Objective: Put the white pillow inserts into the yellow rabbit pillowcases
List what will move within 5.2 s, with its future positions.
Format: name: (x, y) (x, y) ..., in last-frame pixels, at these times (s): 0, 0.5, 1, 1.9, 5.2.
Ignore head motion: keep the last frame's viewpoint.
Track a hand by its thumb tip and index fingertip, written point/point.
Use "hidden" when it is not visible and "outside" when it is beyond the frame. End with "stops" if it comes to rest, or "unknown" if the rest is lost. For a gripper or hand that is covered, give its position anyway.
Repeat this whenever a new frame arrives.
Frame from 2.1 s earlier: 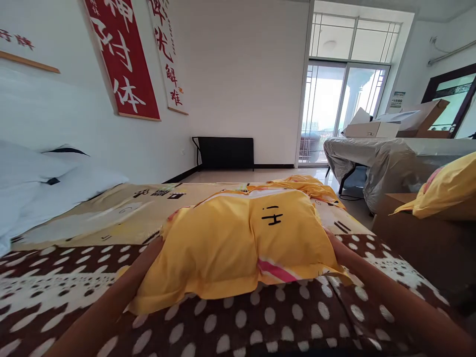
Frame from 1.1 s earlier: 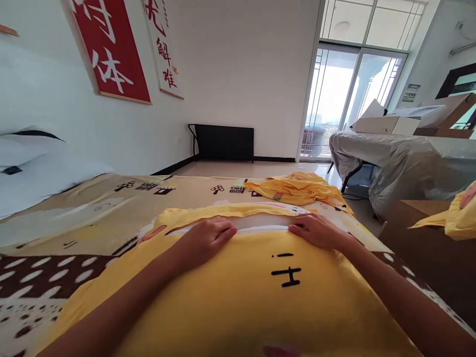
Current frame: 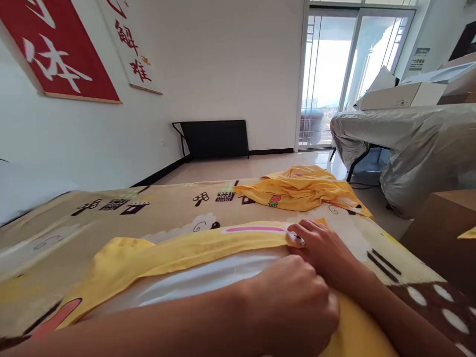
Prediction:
yellow rabbit pillowcase: (216, 263) (205, 264) (205, 267) (218, 262) (216, 267)
white pillow insert: (205, 281) (260, 281) (245, 287) (285, 305) hidden
left hand: (328, 328)/(315, 323) (347, 312)/(322, 322) (335, 286)/(320, 283) (313, 243)/(320, 241) unknown
right hand: (295, 245)/(290, 238) (323, 236)/(306, 226) (312, 230)/(308, 223) (331, 221)/(318, 213) (322, 220)/(317, 214)

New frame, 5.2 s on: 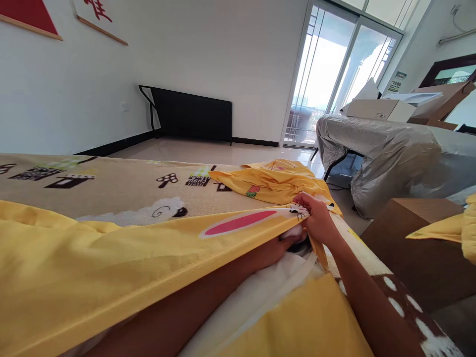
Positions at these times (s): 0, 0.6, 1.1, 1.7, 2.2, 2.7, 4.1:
yellow rabbit pillowcase: (171, 263) (171, 261) (173, 260) (173, 259) (179, 257) (176, 258) (170, 262)

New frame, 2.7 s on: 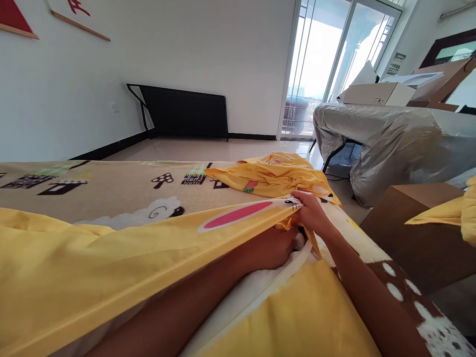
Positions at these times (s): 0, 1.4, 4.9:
yellow rabbit pillowcase: (170, 258) (164, 261) (153, 265)
left hand: (295, 243)/(296, 243) (289, 235)/(294, 230) unknown
right hand: (293, 209)/(293, 209) (297, 210)/(290, 206) (282, 223)/(284, 225)

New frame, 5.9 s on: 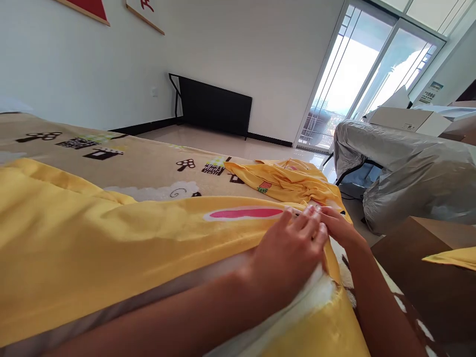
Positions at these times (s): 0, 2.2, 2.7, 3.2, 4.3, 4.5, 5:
yellow rabbit pillowcase: (171, 243) (184, 251) hidden hidden (51, 177) (99, 171) (87, 192)
white pillow insert: (260, 322) (205, 328) hidden hidden (72, 287) (102, 280) outside
left hand: (314, 254)/(323, 235) (82, 205)/(76, 224) unknown

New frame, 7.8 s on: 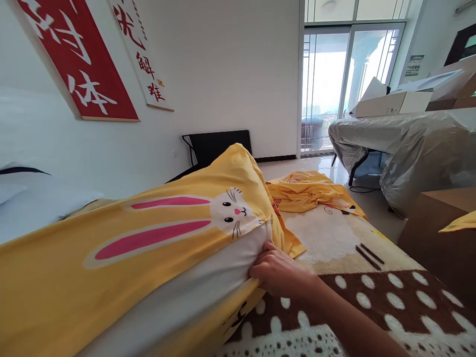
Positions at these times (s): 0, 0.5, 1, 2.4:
yellow rabbit pillowcase: (149, 248) (151, 261) (162, 251) (166, 249)
white pillow insert: (186, 297) (199, 311) (255, 259) (220, 277)
right hand: (258, 282)/(262, 286) (275, 272)/(278, 276) (281, 276)/(281, 279) (284, 253)/(279, 250)

